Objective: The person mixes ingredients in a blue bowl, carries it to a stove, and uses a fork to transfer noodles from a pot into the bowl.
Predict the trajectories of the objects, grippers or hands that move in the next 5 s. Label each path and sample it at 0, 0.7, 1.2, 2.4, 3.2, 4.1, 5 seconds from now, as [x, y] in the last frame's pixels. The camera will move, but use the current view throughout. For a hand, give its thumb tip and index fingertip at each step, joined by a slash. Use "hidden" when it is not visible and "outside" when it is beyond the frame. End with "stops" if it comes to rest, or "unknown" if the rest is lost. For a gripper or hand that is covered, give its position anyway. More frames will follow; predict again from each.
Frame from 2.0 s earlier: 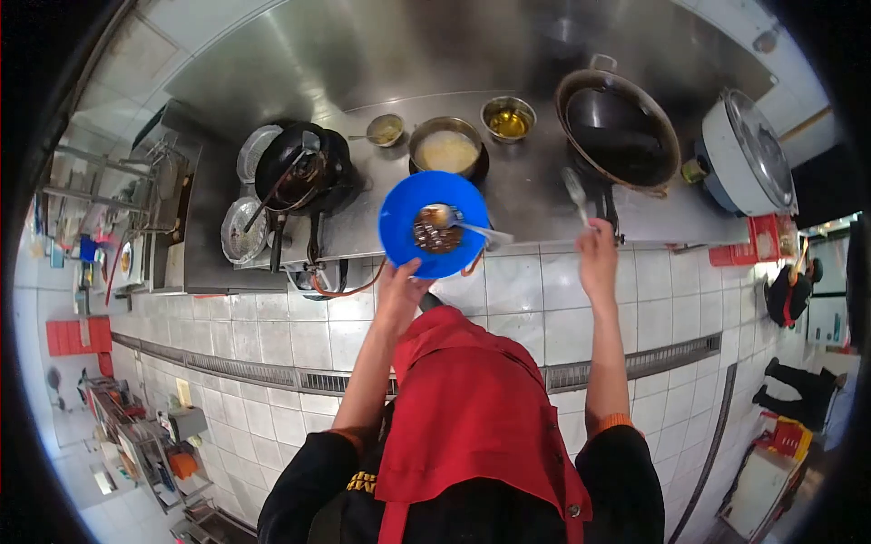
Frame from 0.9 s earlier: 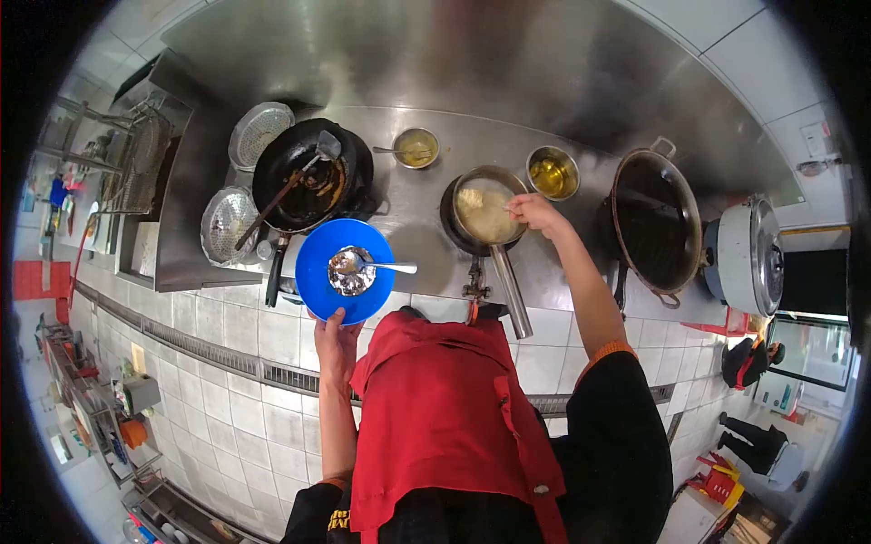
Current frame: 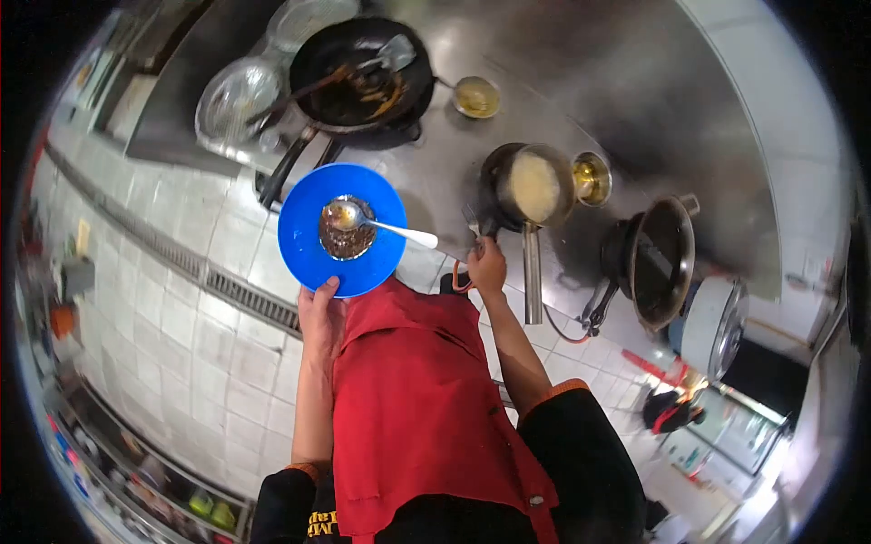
blue plastic bowl: [342, 230] [281, 312] [280, 300] [443, 232] [583, 263] [580, 480] outside
metal spoon: [381, 226] [312, 295] [313, 286] [469, 253] [575, 295] [560, 484] outside
metal fork: [474, 228] [466, 250] [468, 249] hidden hidden [463, 500] [346, 509]
long-handled steel saucepan: [539, 186] [539, 186] [539, 186] [534, 185] [562, 248] [504, 482] [349, 512]
yellow noodles: [533, 186] [533, 186] [533, 186] [530, 186] [557, 247] [502, 479] [350, 508]
left hand: [331, 277]/[327, 260] [285, 348]/[282, 336] [282, 339]/[279, 326] [412, 279]/[412, 242] [552, 290]/[551, 261] [572, 480]/[578, 471] outside
right hand: [472, 249]/[477, 241] [468, 259]/[474, 248] [468, 260]/[475, 248] [514, 278]/[520, 283] [507, 352]/[521, 353] [449, 487]/[446, 495] [369, 501]/[356, 498]

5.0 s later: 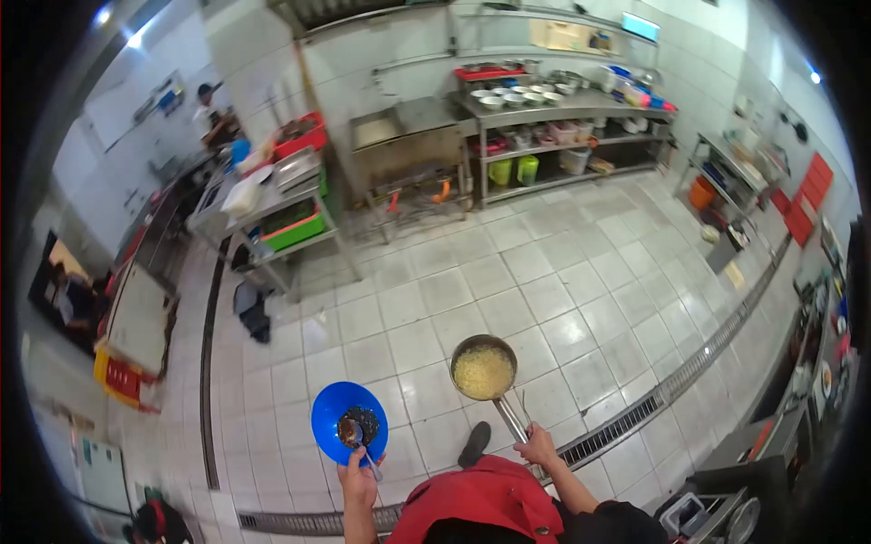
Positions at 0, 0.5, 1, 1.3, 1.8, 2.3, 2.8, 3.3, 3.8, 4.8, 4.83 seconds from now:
blue plastic bowl: [350, 424] [478, 235] [582, 152] [628, 149] [684, 144] [709, 151] [719, 149] stops
metal spoon: [362, 449] [478, 258] [577, 163] [623, 157] [680, 149] [704, 154] [716, 152] stops
metal fork: [525, 408] [587, 330] [633, 288] [664, 269] [714, 234] [739, 220] [750, 193] hidden hidden [731, 149] [730, 149]
long-handled steel saucepan: [483, 367] [563, 287] [628, 252] [662, 240] [711, 217] [734, 207] [744, 179] [737, 158] [730, 149] stops
yellow noodles: [483, 373] [561, 291] [624, 256] [659, 245] [708, 220] [733, 210] [742, 182] [736, 160] [728, 150] stops
left hand: [362, 449]/[352, 436] [474, 258]/[472, 251] [576, 163]/[577, 169] [623, 156]/[623, 162] [680, 148]/[680, 152] [705, 153]/[704, 155] [716, 151]/[715, 151] stops
right hand: [516, 446]/[529, 435] [567, 357]/[579, 354] [614, 296]/[623, 300] [648, 274]/[656, 279] [700, 235]/[706, 238] [728, 219]/[733, 222] [744, 194]/[748, 196] [739, 175]/[740, 177] [736, 165]/[738, 166] [735, 152]/[735, 153] [735, 152]/[734, 153]

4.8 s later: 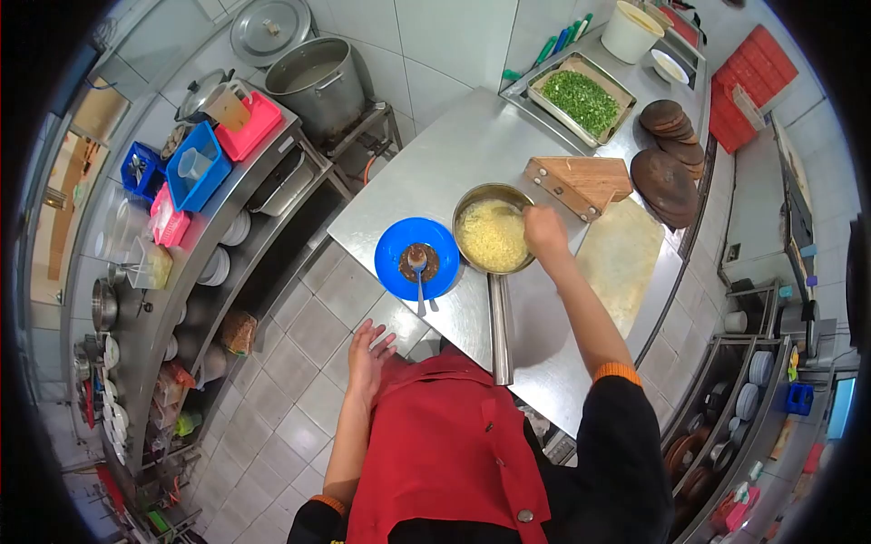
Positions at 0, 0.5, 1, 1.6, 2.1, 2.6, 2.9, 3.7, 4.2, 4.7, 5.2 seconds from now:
metal fork: [509, 211] [495, 238] [535, 245] [557, 251] [565, 206] [527, 196] [479, 225] [400, 199] [379, 177] [423, 182] [397, 224]
long-handled steel saucepan: [494, 228] [494, 228] [496, 228] [497, 231] [515, 226] [490, 214] [453, 201] [388, 202] [380, 213] [371, 215] [382, 207]
yellow noodles: [493, 237] [494, 240] [495, 236] [498, 239] [513, 236] [489, 235] [449, 223] [373, 229] [355, 228] [382, 231] [382, 231]
left hand: [367, 328]/[370, 321] [345, 372]/[352, 365] [501, 343]/[502, 341] [496, 345]/[489, 344] [482, 366]/[478, 353] [442, 368]/[446, 344] [420, 368]/[422, 340] [395, 367]/[390, 346] [396, 374]/[389, 356] [392, 379]/[384, 365] [398, 376]/[391, 355]
right hand: [531, 221]/[529, 222] [520, 236]/[517, 235] [565, 244]/[562, 244] [584, 262]/[582, 257] [587, 230]/[586, 223] [551, 193]/[552, 185] [498, 219]/[496, 216] [424, 188]/[421, 191] [406, 160]/[407, 164] [436, 168]/[441, 169] [404, 219]/[408, 218]

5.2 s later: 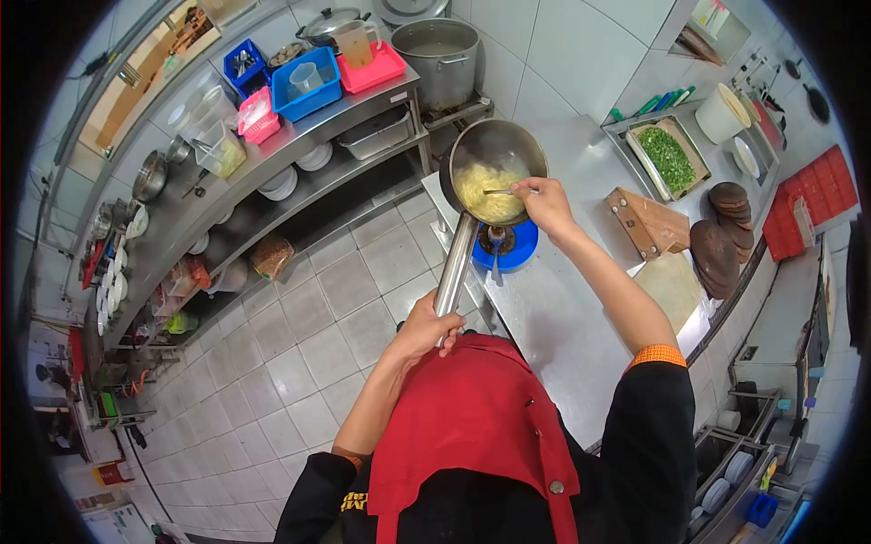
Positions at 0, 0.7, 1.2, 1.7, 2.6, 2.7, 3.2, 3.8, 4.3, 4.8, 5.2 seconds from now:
metal fork: [505, 190] [528, 155] [555, 163] [518, 197] [502, 173] [503, 169] [512, 158] [544, 120] [569, 91] [578, 76] [577, 75]
yellow noodles: [489, 192] [488, 169] [501, 180] [488, 193] [478, 182] [478, 177] [474, 159] [491, 132] [509, 106] [514, 92] [513, 92]
right hand: [514, 188]/[515, 190] [556, 158]/[546, 160] [567, 162]/[566, 164] [530, 193]/[531, 195] [520, 173]/[514, 183] [524, 169]/[519, 179] [535, 161]/[529, 171] [571, 121]/[563, 135] [601, 92]/[592, 107] [610, 77]/[602, 92] [610, 75]/[600, 91]

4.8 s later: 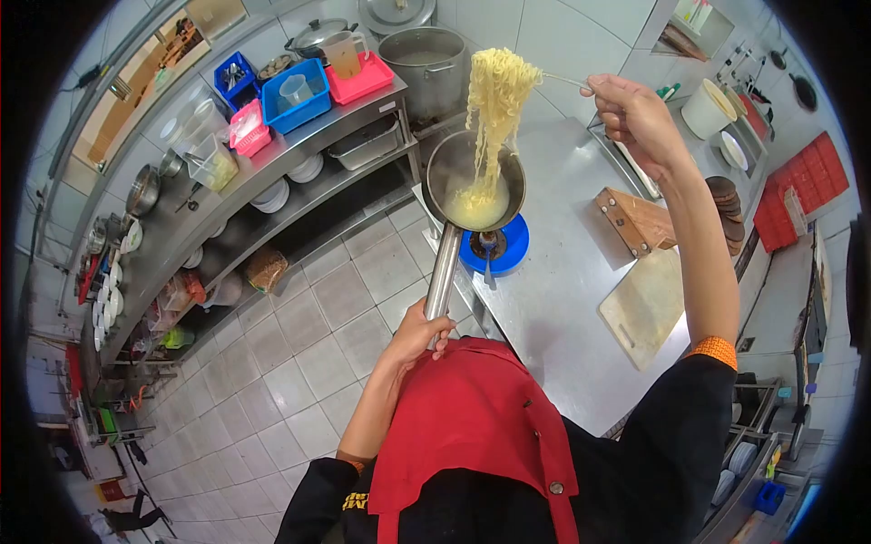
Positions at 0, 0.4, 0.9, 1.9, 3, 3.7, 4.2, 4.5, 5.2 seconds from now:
metal fork: [561, 79] [560, 78] [580, 79] [534, 233] [529, 211] [512, 174] [500, 202] [494, 195] [510, 181]
yellow noodles: [499, 98] [498, 98] [512, 95] [504, 237] [495, 241] stops
right hand: [592, 79]/[585, 94] [592, 77]/[583, 93] [614, 80]/[601, 95] [545, 229]/[545, 234] [560, 207]/[557, 209] [530, 172]/[533, 172] [514, 190]/[518, 197] [512, 183]/[511, 193] [532, 172]/[534, 182]

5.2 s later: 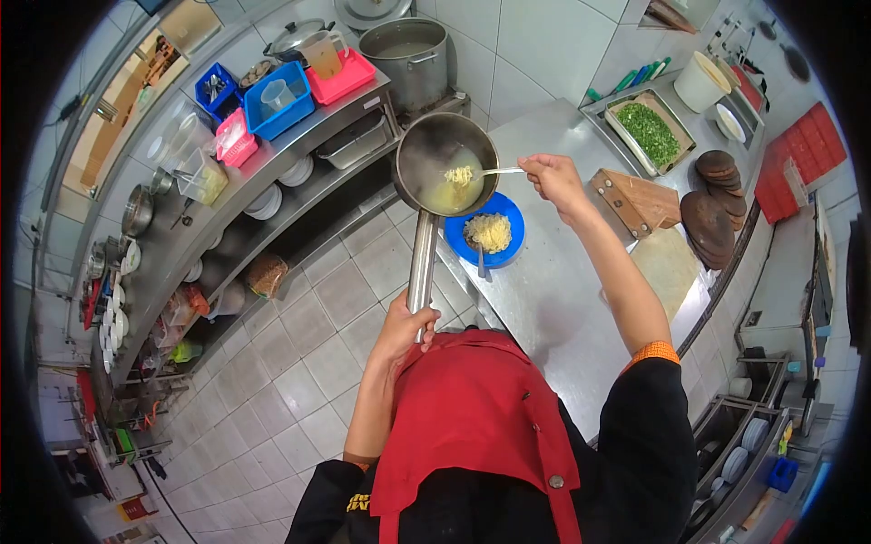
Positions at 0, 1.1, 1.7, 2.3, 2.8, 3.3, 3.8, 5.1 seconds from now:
metal fork: [498, 171] [521, 215] [489, 161] [495, 191] [494, 193] [519, 188] [494, 151] [487, 193]
right hand: [520, 160]/[523, 170] [544, 216]/[545, 214] [507, 164]/[512, 161] [501, 180]/[506, 184] [506, 181]/[510, 194] [543, 173]/[547, 180] [516, 157]/[521, 157] [509, 185]/[511, 199]

